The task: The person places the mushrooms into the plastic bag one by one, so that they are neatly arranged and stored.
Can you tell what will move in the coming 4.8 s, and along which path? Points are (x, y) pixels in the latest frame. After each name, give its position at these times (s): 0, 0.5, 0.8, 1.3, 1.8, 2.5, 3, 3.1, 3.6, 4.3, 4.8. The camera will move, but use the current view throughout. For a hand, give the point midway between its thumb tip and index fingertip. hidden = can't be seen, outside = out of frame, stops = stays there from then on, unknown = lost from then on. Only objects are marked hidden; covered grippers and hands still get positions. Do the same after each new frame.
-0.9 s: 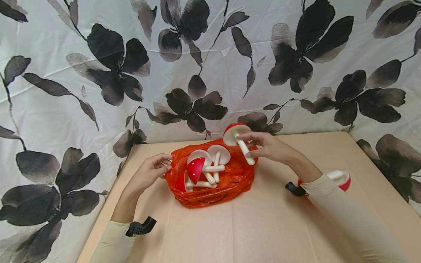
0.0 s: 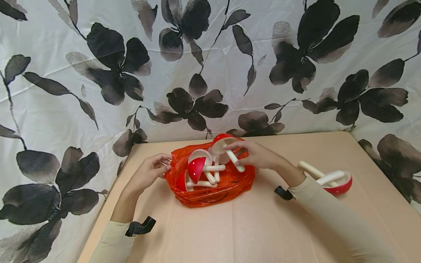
red-capped toy mushroom with white stem: (225, 147) (221, 153) (219, 156) (222, 156) stops
right hand: (229, 157) (224, 162) (224, 165) (226, 168) (234, 166) (250, 160) (266, 158) (269, 159) (284, 162) (294, 162) (296, 165)

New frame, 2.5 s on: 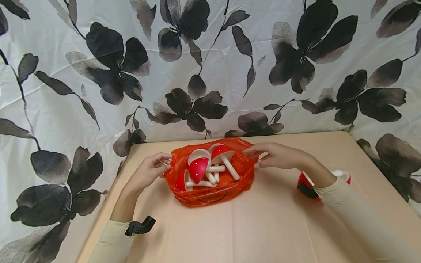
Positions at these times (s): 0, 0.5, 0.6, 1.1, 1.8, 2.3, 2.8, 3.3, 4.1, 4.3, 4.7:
red-capped toy mushroom with white stem: (342, 178) (342, 178) (342, 178) (342, 178) (342, 178) (342, 178) (332, 186) (330, 180) (324, 174) (316, 172) (316, 172)
right hand: (248, 161) (264, 160) (268, 160) (283, 164) (293, 164) (295, 166) (303, 162) (310, 153) (313, 157) (316, 164) (319, 173)

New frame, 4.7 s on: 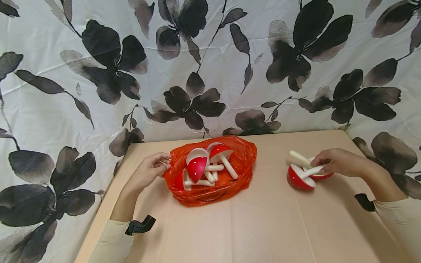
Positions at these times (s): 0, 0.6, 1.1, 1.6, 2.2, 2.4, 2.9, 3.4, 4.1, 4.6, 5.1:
red-capped toy mushroom with white stem: (302, 177) (303, 180) (301, 181) (299, 178) (292, 170) (288, 168) (282, 165) (275, 160) (265, 150) (253, 144) (240, 145)
right hand: (317, 170) (318, 176) (315, 175) (315, 174) (310, 169) (305, 168) (299, 166) (292, 163) (275, 156) (262, 153) (250, 155)

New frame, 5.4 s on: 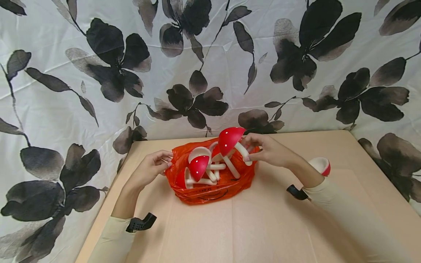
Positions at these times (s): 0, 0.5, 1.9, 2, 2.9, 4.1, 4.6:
red-capped toy mushroom with white stem: (233, 142) (217, 146) (197, 147) (197, 147) (206, 147) (210, 148) (210, 148)
right hand: (243, 154) (227, 159) (207, 157) (207, 156) (214, 155) (228, 155) (244, 149)

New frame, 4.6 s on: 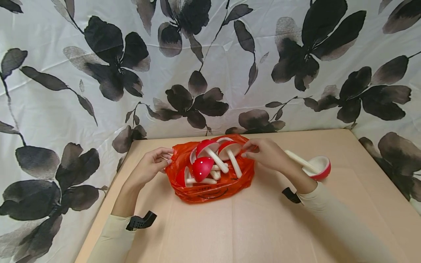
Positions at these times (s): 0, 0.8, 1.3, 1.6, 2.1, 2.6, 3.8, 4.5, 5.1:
red-capped toy mushroom with white stem: (316, 167) (316, 167) (316, 167) (316, 167) (316, 167) (313, 173) (297, 165) (299, 164) (303, 167)
right hand: (243, 154) (268, 149) (283, 149) (288, 150) (290, 154) (292, 156) (298, 144) (308, 152) (321, 168)

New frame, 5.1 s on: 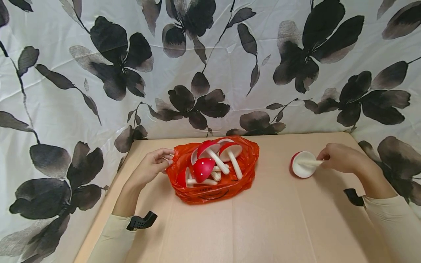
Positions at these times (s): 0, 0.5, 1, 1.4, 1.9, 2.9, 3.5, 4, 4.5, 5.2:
red-capped toy mushroom with white stem: (305, 164) (300, 161) (288, 146) (280, 141) (266, 140) (237, 140) (224, 148) (224, 154) (229, 157) (234, 152)
right hand: (320, 166) (322, 164) (302, 156) (291, 154) (271, 151) (242, 152) (231, 160) (230, 166) (233, 166) (242, 154)

